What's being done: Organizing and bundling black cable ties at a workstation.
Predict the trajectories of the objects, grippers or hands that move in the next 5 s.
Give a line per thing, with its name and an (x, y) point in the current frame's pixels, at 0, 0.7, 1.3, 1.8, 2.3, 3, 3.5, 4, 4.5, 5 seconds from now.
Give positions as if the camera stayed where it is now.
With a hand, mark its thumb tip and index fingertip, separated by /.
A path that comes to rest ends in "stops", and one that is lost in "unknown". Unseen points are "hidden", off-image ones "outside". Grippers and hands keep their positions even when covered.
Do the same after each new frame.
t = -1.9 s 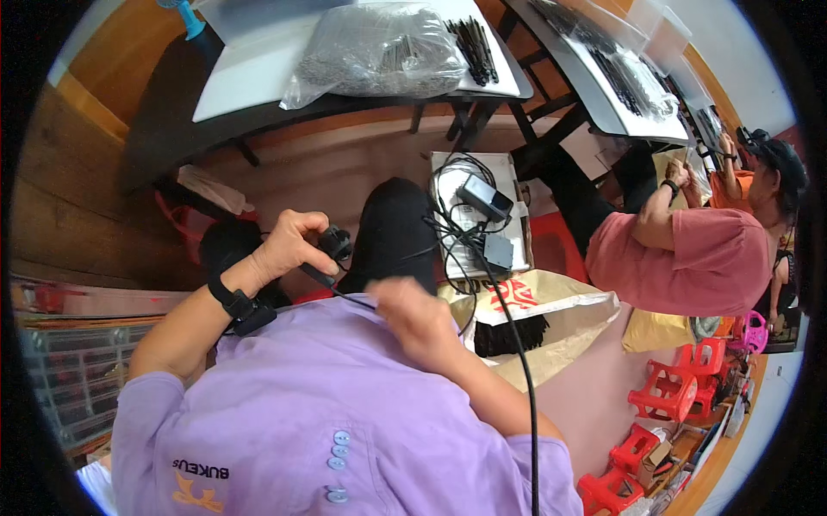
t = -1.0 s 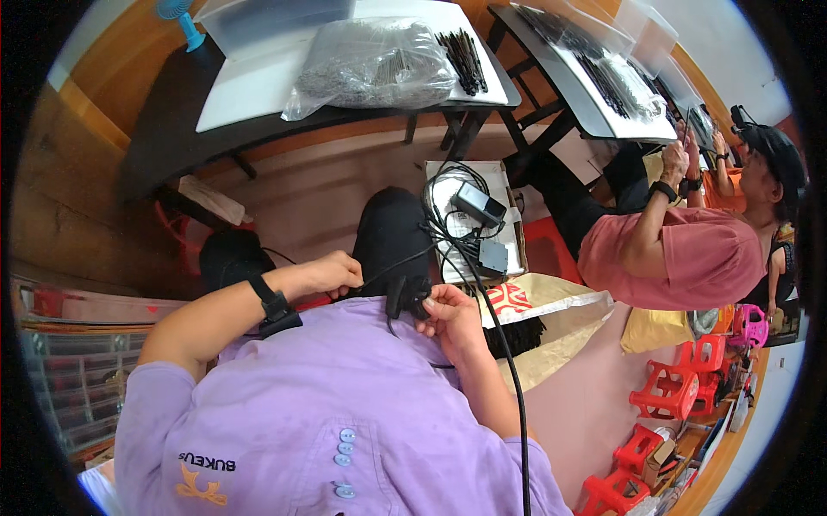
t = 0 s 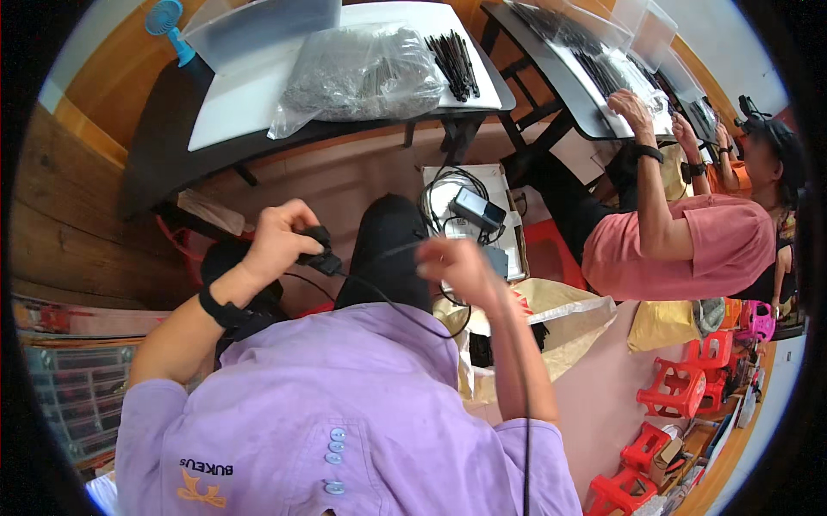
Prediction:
black wrist camera with strap: (317, 249) (128, 230) (110, 232) (130, 222) (143, 214) (70, 187) (105, 215) (289, 204) (483, 186) (501, 219)
tangled black cables: (446, 232) (450, 242) (441, 234) (497, 228) (492, 248) (492, 267) (502, 244) (504, 256) (502, 259) (496, 267)
black box with fan vent: (495, 261) (495, 261) (495, 261) (465, 228) (463, 248) stops
left hand: (319, 247)/(315, 233) (106, 222)/(103, 217) (84, 224)/(82, 215) (101, 213)/(98, 195) (118, 205)/(113, 186) (46, 185)/(44, 170) (82, 209)/(79, 187) (277, 190)/(271, 168) (483, 185)/(479, 168) (516, 204)/(514, 206)
right hand: (423, 271)/(421, 257) (467, 289)/(472, 286) (436, 252)/(439, 236) (545, 197)/(540, 210) (498, 298)/(498, 309) (562, 332)/(560, 334) (555, 217)/(563, 220) (532, 225)/(543, 229) (534, 211)/(538, 216) (516, 217)/(521, 206)

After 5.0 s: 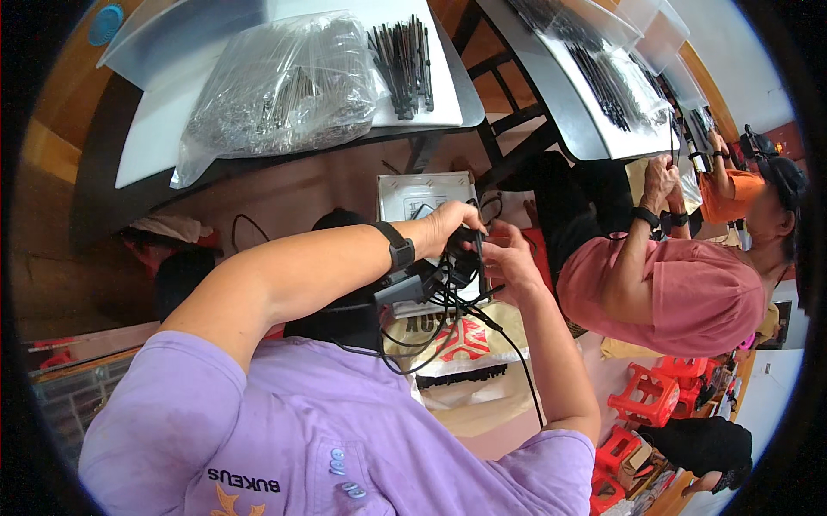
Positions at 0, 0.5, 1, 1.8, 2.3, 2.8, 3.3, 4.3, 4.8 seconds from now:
black wrist camera with strap: (463, 245) (566, 228) (776, 179) (111, 253) (454, 243) (519, 236) hidden hidden hidden
tangled black cables: (455, 294) (457, 286) (451, 321) (461, 274) (460, 288) (478, 276) (473, 271) (480, 286) (474, 280)
left hand: (482, 230)/(480, 230) (482, 227)/(474, 229) (539, 260)/(525, 163) (94, 294)/(120, 184) (466, 244)/(466, 242) (481, 259)/(475, 252) (446, 224)/(456, 202) (466, 283)/(468, 273) (448, 281)/(461, 269)
right hand: (482, 242)/(490, 227) (577, 215)/(584, 211) (786, 187)/(786, 149) (465, 243)/(470, 246) (468, 256)/(468, 228) (512, 248)/(524, 230) unknown

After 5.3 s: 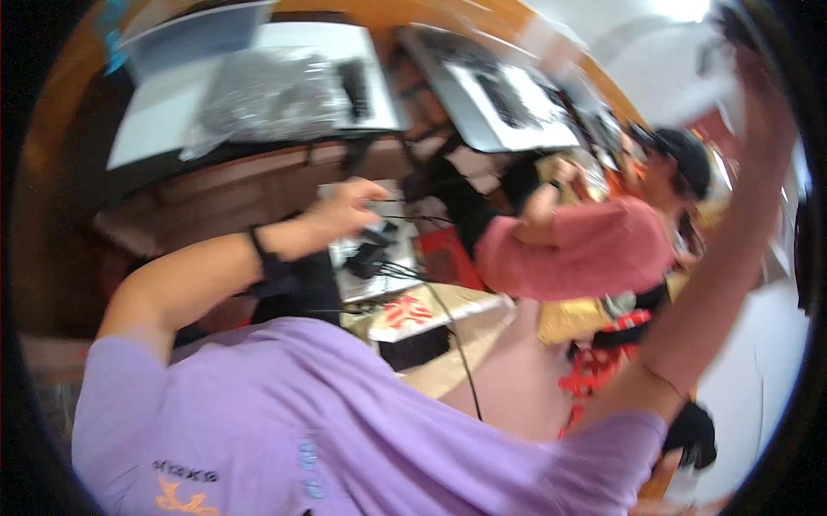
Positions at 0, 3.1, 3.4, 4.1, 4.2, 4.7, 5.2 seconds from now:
black wrist camera with strap: (734, 32) hidden hidden (142, 214) (137, 207) (151, 224) (150, 249)
tangled black cables: (398, 264) (383, 283) (392, 275) (381, 286) stops
dark gray power bank: (380, 233) (397, 253) (402, 270) hidden hidden hidden hidden
right hand: (719, 44)/(727, 32) (399, 262)/(407, 253) (389, 250)/(398, 240) (144, 196)/(142, 179) (144, 193)/(140, 185) (173, 206)/(173, 198) (181, 219)/(165, 203)

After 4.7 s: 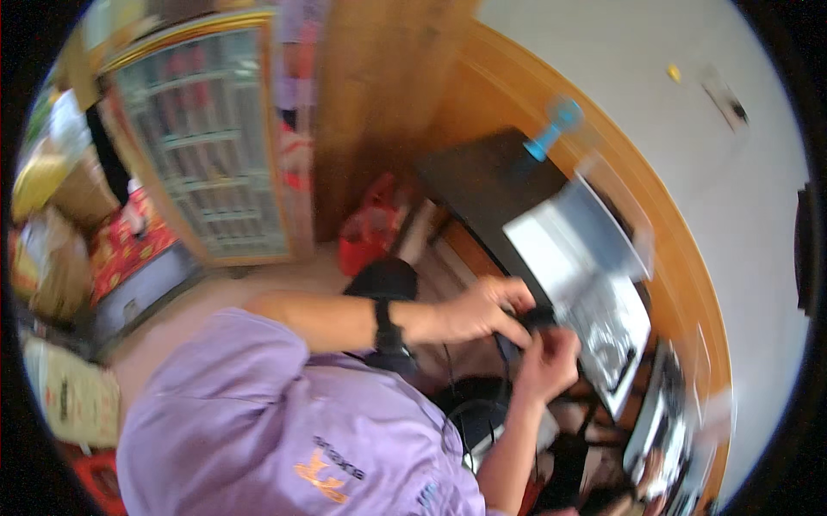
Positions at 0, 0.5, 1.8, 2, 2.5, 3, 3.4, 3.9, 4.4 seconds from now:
black wrist camera with strap: (530, 325) (510, 328) (520, 360) (511, 402) (492, 403) (485, 434) (487, 422) (489, 445) hidden
left hand: (526, 343)/(536, 318) (521, 337)/(523, 329) (504, 379)/(508, 373) (488, 425)/(496, 418) (500, 362)/(500, 374) (503, 410)/(516, 409) (489, 413)/(502, 410) (470, 440)/(484, 433) (503, 441)/(520, 443)
right hand: (542, 334)/(550, 333) (533, 343)/(544, 329) (516, 315)/(555, 284) (543, 290)/(575, 280) (543, 315)/(545, 310) (547, 337)/(544, 329) (550, 352)/(554, 350) (563, 373)/(563, 378) (621, 509)/(618, 505)

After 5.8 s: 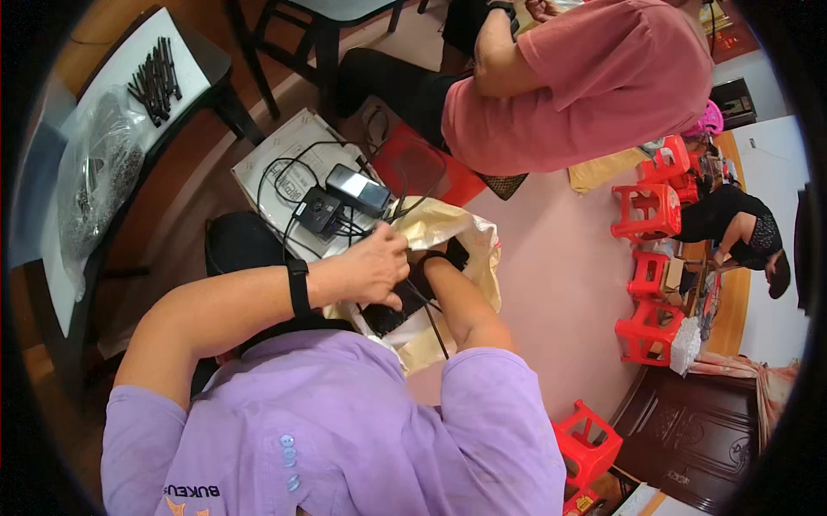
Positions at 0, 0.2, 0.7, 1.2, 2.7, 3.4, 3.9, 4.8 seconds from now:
yellow woven sack: (426, 277) (417, 273) (413, 273) (425, 276) (386, 294) stops
bundle of black cable ties: hidden hidden hidden (434, 295) (453, 309) (300, 151) (222, 131) hidden
left hand: (400, 303)/(396, 267) (386, 283)/(378, 248) (383, 286)/(381, 251) (403, 295)/(392, 261) (452, 297)/(467, 322) (176, 126)/(341, 68) (142, 133)/(223, 99) unknown
right hand: (400, 240)/(414, 221) (394, 267)/(408, 231) (401, 266)/(413, 239) (406, 271)/(409, 241) (444, 329)/(439, 295) (269, 197)/(271, 93) (161, 246)/(177, 108) unknown

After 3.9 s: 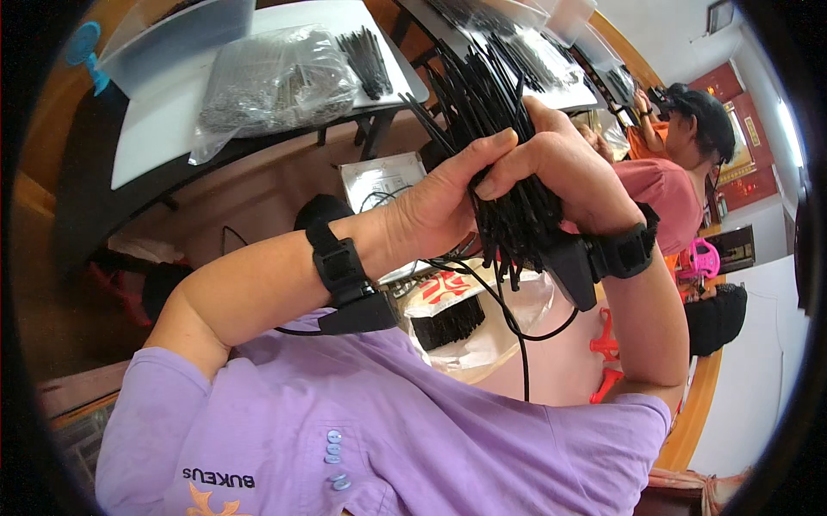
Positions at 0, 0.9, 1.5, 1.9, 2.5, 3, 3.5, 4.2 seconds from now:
bundle of black cable ties: (498, 155) hidden (121, 135) (136, 134) (132, 152) (126, 145) (119, 170) (96, 182)

